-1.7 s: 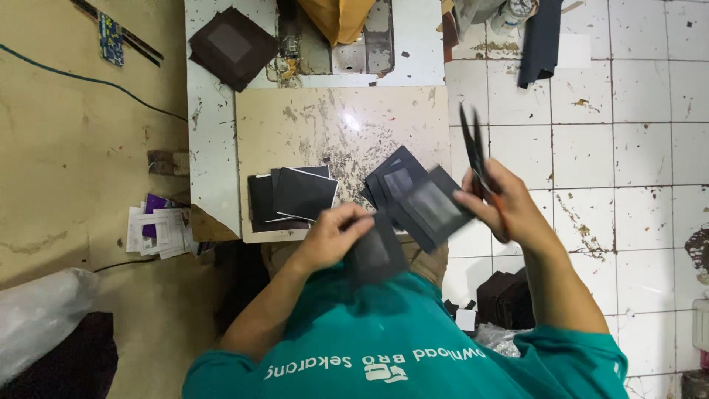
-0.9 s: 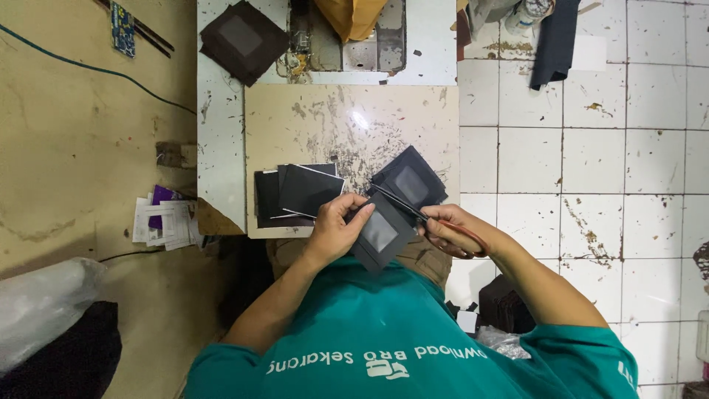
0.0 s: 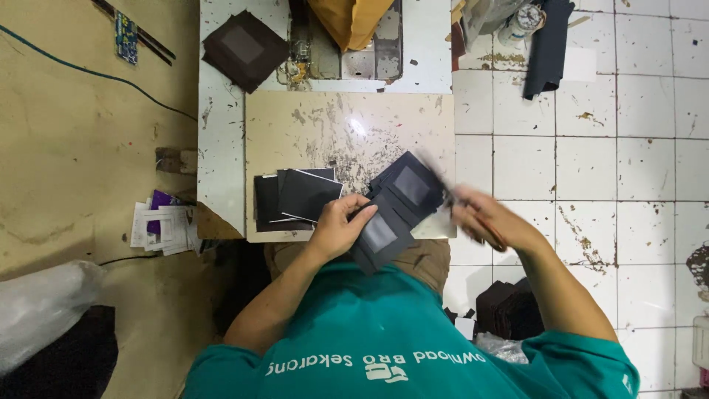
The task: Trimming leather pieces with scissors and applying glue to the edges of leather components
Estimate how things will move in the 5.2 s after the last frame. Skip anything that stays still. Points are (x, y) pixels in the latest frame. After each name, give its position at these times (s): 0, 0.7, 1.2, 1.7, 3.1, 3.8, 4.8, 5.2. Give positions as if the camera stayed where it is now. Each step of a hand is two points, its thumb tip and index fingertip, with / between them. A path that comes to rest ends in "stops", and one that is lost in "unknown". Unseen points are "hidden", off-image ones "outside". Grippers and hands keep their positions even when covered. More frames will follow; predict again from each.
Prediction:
scissors with red-brown handles: (460, 205) (434, 218) (477, 185) (439, 234) (447, 230) (429, 225) (459, 192) (428, 220)
dark leather piece with window: (379, 234) (383, 237) (439, 215) (410, 185) hidden hidden hidden hidden
dark leather piece with window: hidden hidden (381, 256) (377, 232) (408, 182) (408, 182) hidden hidden
dark leather piece with window: hidden hidden hidden hidden (381, 235) (382, 231) (406, 184) (406, 184)
left hand: (376, 208)/(377, 210) (371, 217)/(369, 224) (375, 229)/(377, 235) (370, 207)/(370, 208) (375, 212)/(377, 212) (369, 211)/(372, 214) stops
right hand: (452, 215)/(444, 204) (423, 223)/(427, 231) (453, 207)/(456, 190) (434, 229)/(410, 230) (443, 227)/(423, 239) (418, 231)/(421, 236) (446, 205)/(446, 202) (423, 221)/(408, 231)

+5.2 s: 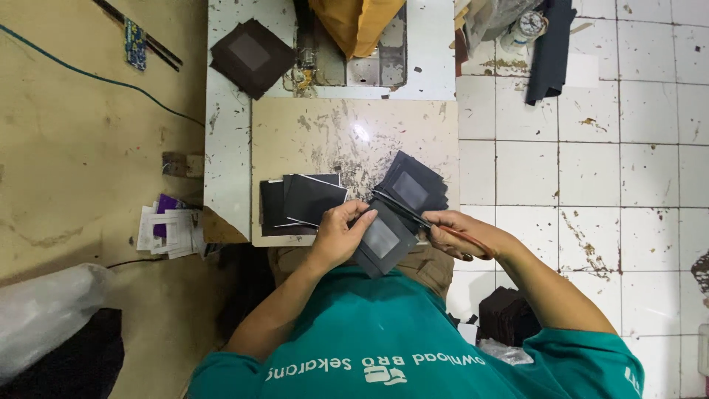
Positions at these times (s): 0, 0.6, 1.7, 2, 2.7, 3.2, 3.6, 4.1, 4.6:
scissors with red-brown handles: (432, 225) (425, 237) (429, 231) (422, 235) (481, 195) (444, 240) (430, 230) (457, 224) (459, 230)
dark leather piece with window: (381, 238) (418, 266) (410, 193) (410, 193) (410, 193) hidden hidden hidden hidden
dark leather piece with window: hidden hidden (379, 246) (395, 274) (441, 228) (411, 196) (411, 196) (411, 196) hidden
dark leather piece with window: hidden hidden hidden hidden (383, 264) (377, 244) (378, 245) (422, 252) (410, 195)
left hand: (373, 213)/(375, 215) (402, 254)/(402, 253) (380, 216)/(376, 219) (397, 241)/(391, 244) (387, 247)/(386, 244) (377, 222)/(376, 224) (372, 224)/(370, 227) (385, 263)/(388, 249) (370, 214)/(372, 208)
right hand: (428, 227)/(412, 236) (407, 260)/(410, 246) (421, 235)/(419, 247) (406, 265)/(409, 246) (449, 223)/(457, 201) (438, 240)/(419, 243) (424, 234)/(424, 247) (435, 245)/(432, 226) (445, 233)/(435, 228)

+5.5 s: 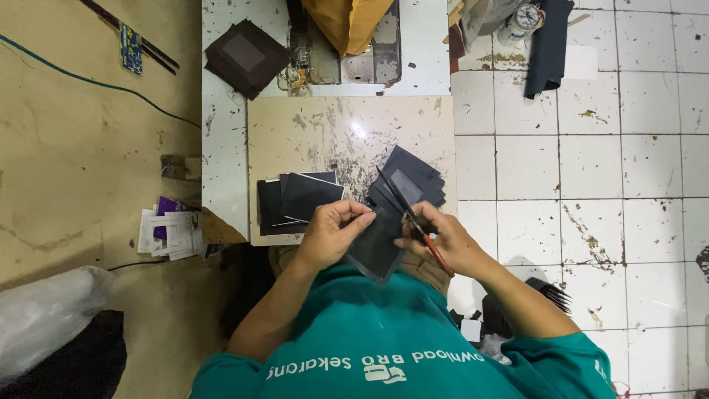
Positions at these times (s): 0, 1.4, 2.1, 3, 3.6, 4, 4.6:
scissors with red-brown handles: (417, 225) (404, 181) (420, 173) (411, 48) (420, 46) stops
stack of dark gray leather pieces: (408, 185) (394, 200) (388, 194) (380, 198) (390, 195) (392, 181) (382, 166)
dark leather piece with window: (377, 244) (394, 202) (393, 190) (376, 195) (393, 195) hidden hidden
left hand: (372, 216)/(374, 213) (375, 219)/(373, 212) (397, 198)/(380, 185) (372, 200)/(366, 206) (384, 210)/(369, 194) (393, 200)/(368, 153) (389, 195)/(333, 132)
right hand: (399, 246)/(403, 223) (387, 202)/(403, 182) (400, 185)/(421, 171) (412, 61)/(419, 51) (405, 162)/(407, 144) (403, 179)/(413, 138) (387, 190)/(399, 134)

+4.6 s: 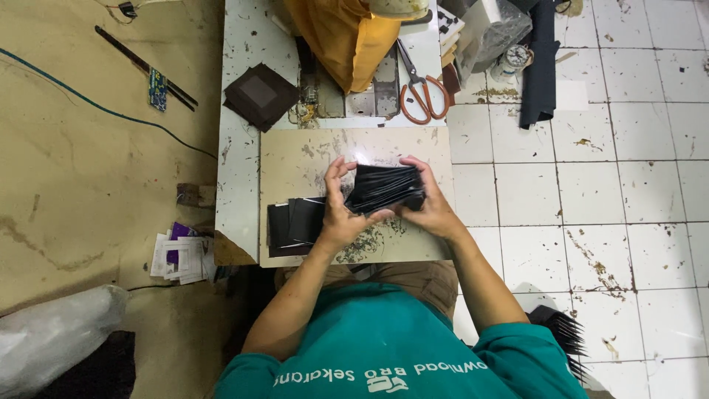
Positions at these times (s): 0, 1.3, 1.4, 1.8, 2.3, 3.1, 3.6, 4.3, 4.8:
stack of dark gray leather pieces: (385, 188) (376, 172) (374, 169) (343, 149) (346, 148) (384, 164) (378, 152) stops
stack of brown leather pieces: (261, 96) (261, 96) (261, 96) (261, 96) (266, 89) (359, 128) (356, 125) (351, 131) (349, 133)
left hand: (392, 216)/(340, 158) (387, 207)/(347, 148) (364, 181)/(337, 143) (243, 93)/(210, 96) (268, 94)/(225, 86) (357, 139)/(337, 115) (349, 124)/(340, 115) (382, 177)/(350, 148) (386, 180)/(364, 152)
right hand: (390, 211)/(400, 160) (374, 184)/(388, 163) (372, 179)/(384, 159) (343, 160)/(354, 143) (344, 160)/(354, 143) (381, 167)/(388, 153) (383, 150)/(413, 126) (391, 164)/(408, 139) (400, 159)/(402, 142)

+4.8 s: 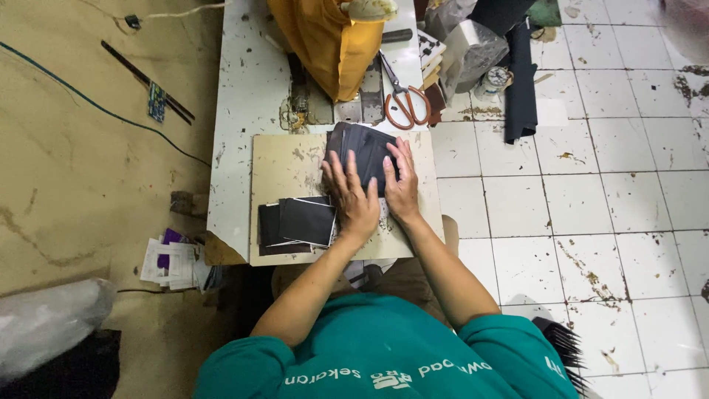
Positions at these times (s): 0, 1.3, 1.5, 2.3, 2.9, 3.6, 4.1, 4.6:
stack of dark gray leather pieces: (363, 156) (363, 134) (371, 131) (370, 132) (381, 99) (383, 116) (380, 114) (348, 120)
left hand: (373, 179)/(351, 152) (389, 169)/(369, 140) (391, 164)/(370, 136) (390, 163)/(369, 131) (394, 98)/(358, 111) (390, 113)/(358, 122) (393, 114)/(360, 119) (355, 134)/(321, 150)
right hand: (386, 160)/(387, 144) (395, 166)/(387, 144) (422, 162)/(412, 149) outside outside outside outside outside

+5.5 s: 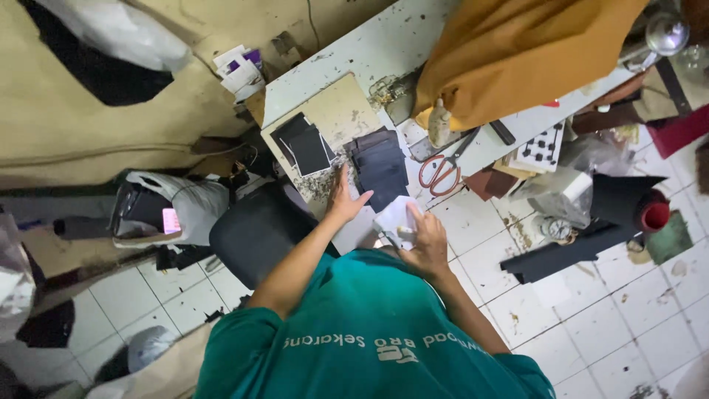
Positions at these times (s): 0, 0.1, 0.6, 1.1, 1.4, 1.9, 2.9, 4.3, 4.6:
stack of dark gray leather pieces: (380, 170) (379, 167) (380, 165) (386, 160) (391, 150) (406, 148) stops
glue container with white paper cover: (399, 222) (397, 221) (384, 217) (371, 207) (364, 198) (377, 185) (373, 194) stops
small pale glue applicator: (404, 232) (402, 232) (384, 229) (367, 218) (363, 208) (374, 193) (459, 181) (328, 187) (325, 161)
left hand: (372, 193)/(345, 162) (378, 187)/(345, 154) (385, 174)/(362, 124) (379, 171)/(377, 123) (382, 155)/(390, 111) (395, 152)/(400, 109) (352, 203)/(379, 172) (298, 179)/(304, 136) (290, 173)/(307, 132)
right hand: (390, 243)/(409, 203) (386, 246)/(406, 205) (373, 237)/(399, 207) (355, 225)/(386, 202) (350, 214)/(383, 197) (357, 194)/(393, 187) (458, 183)/(457, 184) (319, 189)/(318, 179) (300, 163)/(320, 158)

